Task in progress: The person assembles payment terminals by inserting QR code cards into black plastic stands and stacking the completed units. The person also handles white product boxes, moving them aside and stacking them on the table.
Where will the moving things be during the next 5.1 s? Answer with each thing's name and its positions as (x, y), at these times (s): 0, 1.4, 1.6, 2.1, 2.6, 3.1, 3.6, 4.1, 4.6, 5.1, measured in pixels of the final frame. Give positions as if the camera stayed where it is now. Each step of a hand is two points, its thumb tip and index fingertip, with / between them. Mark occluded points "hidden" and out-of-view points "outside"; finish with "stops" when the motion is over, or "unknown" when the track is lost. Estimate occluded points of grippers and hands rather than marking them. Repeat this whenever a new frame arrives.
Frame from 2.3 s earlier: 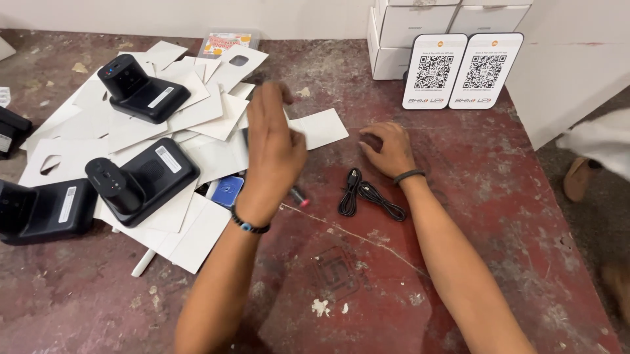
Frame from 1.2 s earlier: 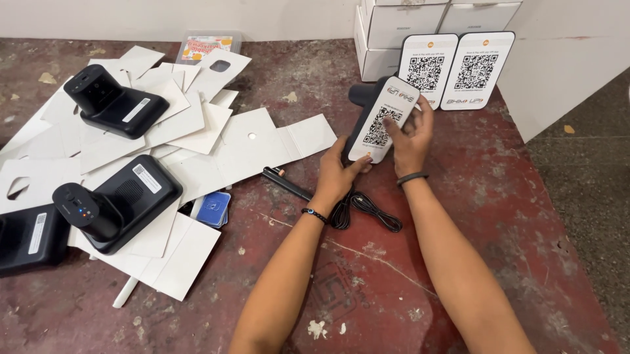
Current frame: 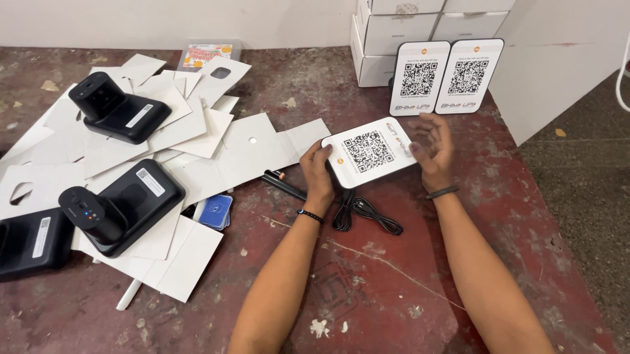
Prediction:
black QR payment terminal: (368, 152) (389, 139) (402, 137) (429, 124) (477, 105) (475, 108) (478, 105) (477, 108) stops
black QR payment terminal: (124, 207) (124, 207) (124, 207) (124, 207) (124, 207) (124, 207) (124, 207) (124, 207) (124, 207) (161, 198)
left hand: (327, 148)/(336, 142) (357, 145)/(362, 130) (369, 154)/(375, 140) (412, 173)/(412, 147) (470, 169)/(457, 132) (470, 164)/(457, 125) (470, 162)/(456, 127) (433, 207)/(431, 183) (227, 211)/(216, 187) (127, 200)/(86, 182)
right hand: (411, 144)/(423, 117) (389, 184)/(406, 121) (400, 179)/(416, 113) (416, 156)/(452, 110) (441, 122)/(507, 106) (452, 123)/(494, 111) (453, 121)/(493, 113) (441, 131)/(447, 122) (257, 202)/(241, 192) (191, 230)/(152, 196)

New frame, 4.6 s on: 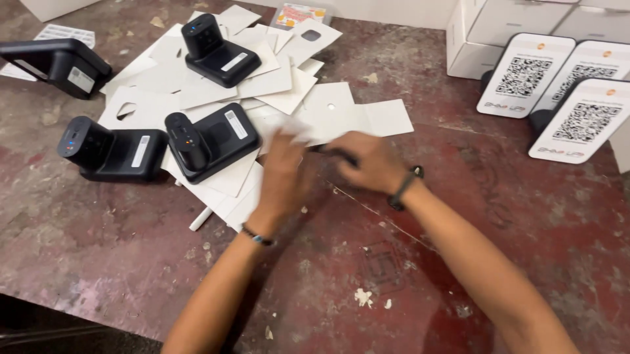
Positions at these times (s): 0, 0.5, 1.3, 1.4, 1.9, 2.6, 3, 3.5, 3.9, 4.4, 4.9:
black QR payment terminal: (213, 142) (246, 138) (495, 137) (479, 134) (482, 135) (490, 149) (500, 129) (512, 119) (514, 118) (521, 113) (521, 111)
left hand: (313, 162)/(310, 136) (231, 128)/(206, 102) (452, 141)/(449, 117) (451, 155)/(444, 118) (452, 149)/(443, 126) (457, 157)/(453, 138) (473, 144)/(463, 127) (479, 135)/(470, 115) (476, 143)/(474, 122) (480, 152)/(481, 119) (476, 151)/(492, 119)
right hand: (339, 161)/(329, 148) (274, 172)/(253, 130) (521, 146)/(517, 134) (505, 145)/(505, 131) (516, 145)/(529, 132) (483, 168)/(529, 128) (498, 149)/(540, 129) (485, 151)/(489, 147) (489, 151)/(497, 146) (484, 154)/(507, 137) (504, 154)/(533, 138)

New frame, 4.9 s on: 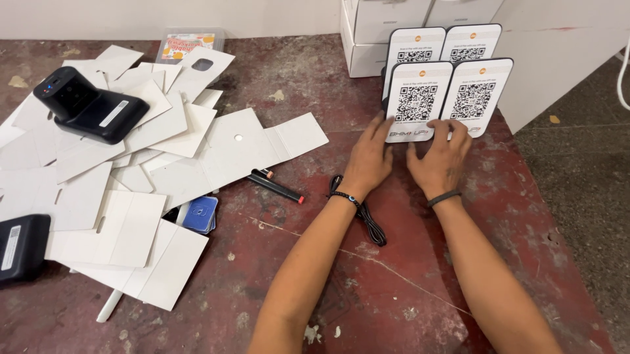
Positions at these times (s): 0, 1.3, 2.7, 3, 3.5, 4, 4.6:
black QR payment terminal: (92, 107) (67, 106) (356, 148) (463, 147) (465, 141) (483, 153) (468, 165)
left hand: (387, 150)/(391, 117) (138, 124)/(92, 100) (310, 144)/(314, 136) (411, 168)/(407, 145) (426, 181)/(419, 148) (435, 180)/(427, 159) (412, 143)/(422, 133)
right hand: (414, 146)/(433, 126) (177, 170)/(163, 137) (399, 170)/(391, 151) (456, 164)/(454, 152) (480, 147)/(481, 130) (500, 155)/(520, 141) (501, 173)/(505, 137)

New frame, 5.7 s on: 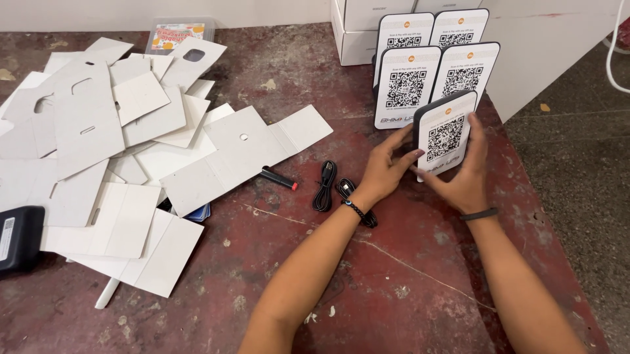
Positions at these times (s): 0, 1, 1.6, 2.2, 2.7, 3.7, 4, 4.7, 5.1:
black QR payment terminal: (444, 134) (477, 127) (471, 131) stops
black QR payment terminal: (20, 240) (20, 240) (20, 240) (20, 240) outside (66, 159) (206, 136) (340, 129) (336, 123)
left hand: (421, 153)/(415, 119) (420, 191)/(439, 146) (375, 181)/(384, 157) (63, 216)/(20, 210) (26, 216)/outside (88, 172)/(52, 157) (151, 143)/(133, 126) (322, 155)/(312, 135) (317, 153)/(313, 136)
right hand: (421, 169)/(476, 118) (441, 152)/(498, 120) (384, 167)/(391, 144) (153, 221)/(120, 202) (138, 230)/(119, 216) (150, 203)/(151, 155) (218, 163)/(232, 117) (370, 133)/(382, 106) (351, 141)/(367, 111)

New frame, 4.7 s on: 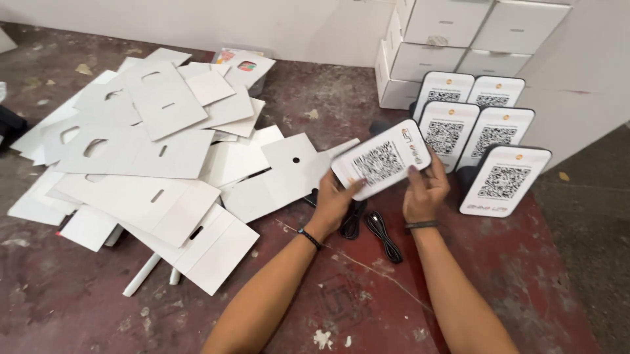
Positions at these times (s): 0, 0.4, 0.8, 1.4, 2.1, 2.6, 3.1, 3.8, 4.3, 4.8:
black QR payment terminal: (381, 160) (379, 154) (394, 159) (411, 170) (391, 183) (383, 186) (412, 169) (433, 173) (433, 173) (442, 173)
left hand: (363, 181)/(355, 161) (360, 178)/(356, 162) (371, 189)/(369, 169) (375, 196)/(377, 172) (358, 177)/(357, 161) (369, 182)/(361, 165) (386, 179)/(377, 150) (395, 191)/(402, 168) (400, 200)/(396, 172) (402, 195)/(407, 172)
right hand: (411, 167)/(424, 145) (393, 171)/(410, 147) (415, 165)/(420, 149) (433, 170)/(440, 152) (423, 174)/(435, 155) (390, 172)/(404, 166) (401, 184)/(445, 159) (405, 192)/(405, 188) (413, 192)/(407, 184) (415, 189)/(410, 185)

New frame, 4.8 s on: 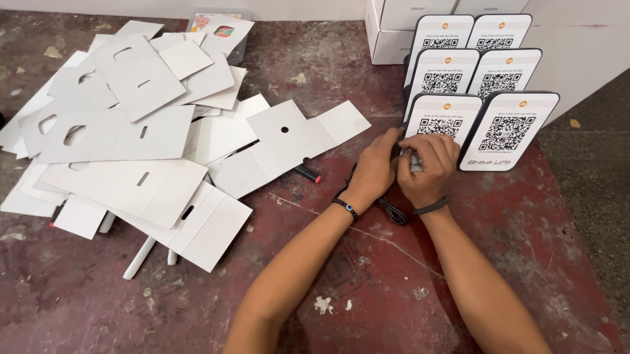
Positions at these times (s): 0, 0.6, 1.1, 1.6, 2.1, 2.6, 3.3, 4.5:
black QR payment terminal: outside outside outside outside outside outside (9, 66) (335, 131)
left hand: (397, 157)/(401, 132) (406, 155)/(401, 136) (367, 159)/(367, 140) (82, 136)/(72, 118) (19, 136)/outside outside (27, 76)/(28, 76) (293, 142)/(311, 121)
right hand: (410, 150)/(404, 146) (417, 148)/(412, 147) (369, 153)/(366, 148) (163, 184)/(135, 147) (142, 182)/(130, 141) (140, 175)/(129, 135) (161, 175)/(149, 145) (361, 108)/(348, 100)

